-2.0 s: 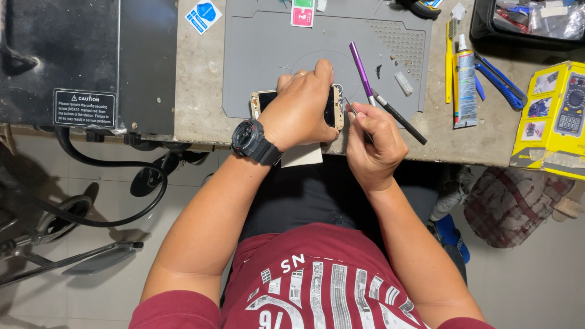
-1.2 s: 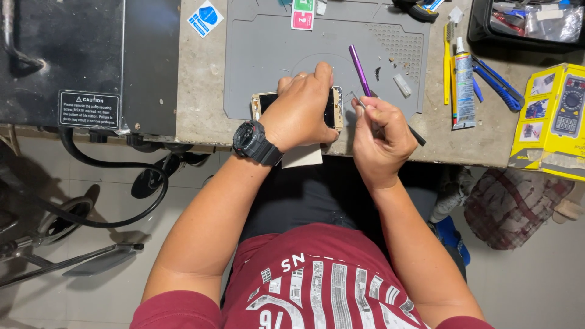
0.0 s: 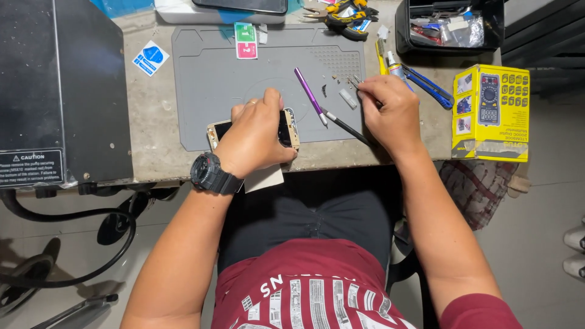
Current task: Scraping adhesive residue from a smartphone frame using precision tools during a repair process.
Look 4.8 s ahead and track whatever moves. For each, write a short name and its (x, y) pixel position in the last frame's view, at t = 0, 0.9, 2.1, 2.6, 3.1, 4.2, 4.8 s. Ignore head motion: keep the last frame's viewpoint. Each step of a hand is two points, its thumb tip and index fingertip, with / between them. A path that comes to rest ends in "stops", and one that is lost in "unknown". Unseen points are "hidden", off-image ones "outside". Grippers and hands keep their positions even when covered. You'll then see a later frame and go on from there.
metal tweezers: (370, 92) hidden (335, 125) (316, 141) stops
right hand: (363, 89)/(358, 88) (382, 98)/(360, 80) (333, 122)/(324, 114) (299, 133)/(308, 135) stops

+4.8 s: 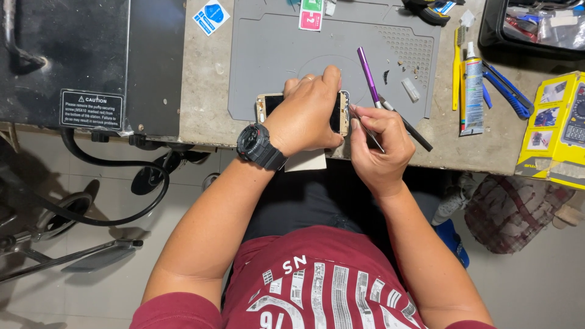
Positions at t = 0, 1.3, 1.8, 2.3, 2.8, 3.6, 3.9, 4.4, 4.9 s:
metal tweezers: (367, 131) (371, 124) (368, 131) (366, 129) (367, 128) (372, 114) (371, 124) (367, 124) (366, 118)
right hand: (353, 115)/(360, 123) (361, 112)/(366, 120) (353, 115)/(360, 122) (355, 113)/(360, 120) (355, 114)/(359, 122) (364, 103)/(366, 112) (360, 112)/(367, 119) (356, 113)/(360, 119) (357, 109)/(360, 116)

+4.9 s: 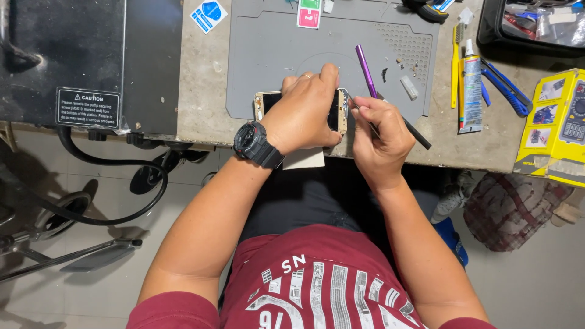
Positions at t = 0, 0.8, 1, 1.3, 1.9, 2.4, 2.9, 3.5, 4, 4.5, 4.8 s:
metal tweezers: (365, 116) (367, 118) (367, 122) (365, 124) (366, 114) (373, 110) (392, 85) (451, 91) (447, 95) (443, 98) (441, 100)
right hand: (355, 106)/(358, 114) (357, 108)/(362, 117) (354, 112)/(362, 120) (354, 111)/(359, 117) (357, 104)/(359, 113) (362, 102)/(370, 108) (379, 73)/(391, 80) (438, 84)/(449, 81) (430, 91)/(426, 83) (445, 101)/(424, 79) (435, 103)/(436, 90)

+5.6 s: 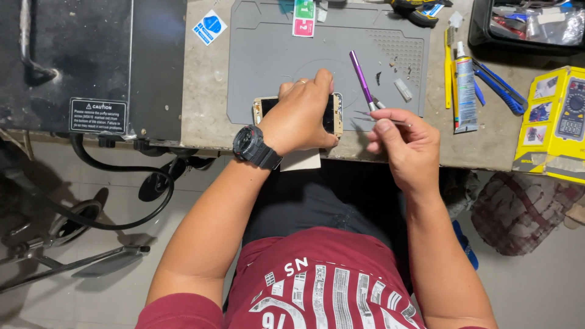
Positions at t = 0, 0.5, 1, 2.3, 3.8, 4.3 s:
metal tweezers: (379, 119) (389, 110) (374, 117) (373, 81) (351, 105) (351, 105)
purple precision knife: (363, 80) (363, 80) (363, 80) (363, 80) (361, 80) (390, 79)
right hand: (381, 121)/(377, 115) (374, 111)/(384, 102) (357, 117)/(368, 108) (370, 76)/(364, 82) (369, 102)/(371, 90) (381, 99)/(375, 94)

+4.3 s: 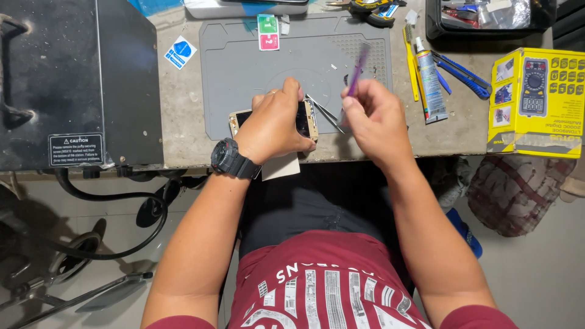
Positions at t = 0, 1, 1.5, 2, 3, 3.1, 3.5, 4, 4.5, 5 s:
purple precision knife: (355, 80) (352, 124) (339, 130) (352, 123) (351, 131) (351, 129) (351, 125) (351, 118) (348, 128) (355, 119)
left hand: (311, 149)/(299, 103) (312, 148)/(300, 104) (313, 150)/(301, 105) (315, 151)/(301, 105) (313, 149)/(301, 103) (313, 146)/(298, 101) (306, 140)/(293, 97) (302, 140)/(289, 94) (302, 143)/(297, 98) (301, 142)/(296, 95)
right hand: (348, 100)/(342, 96) (337, 122)/(339, 120) (322, 127)/(322, 126) (330, 123)/(334, 121) (326, 128)/(330, 127) (327, 126)/(331, 124) (324, 123)/(330, 121) (323, 119)/(332, 117) (326, 124)/(333, 123) (326, 119)/(337, 118)

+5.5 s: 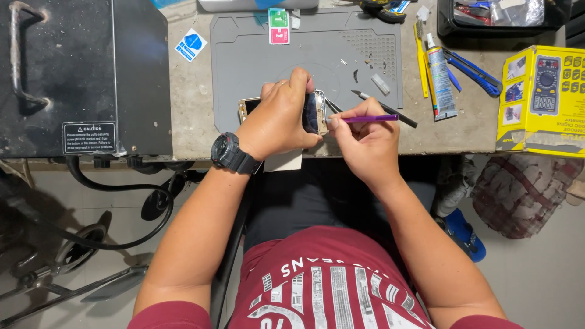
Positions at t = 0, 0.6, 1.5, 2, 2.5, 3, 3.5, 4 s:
purple precision knife: (363, 119) (366, 123) (370, 118) (367, 116) (367, 114) (367, 113) (368, 115) (409, 72)
right hand: (337, 120)/(344, 118) (338, 122)/(344, 122) (343, 119)/(352, 119) (342, 115)/(350, 117) (342, 113)/(350, 118) (344, 112)/(352, 118) (343, 112)/(353, 118) (393, 84)/(399, 82)

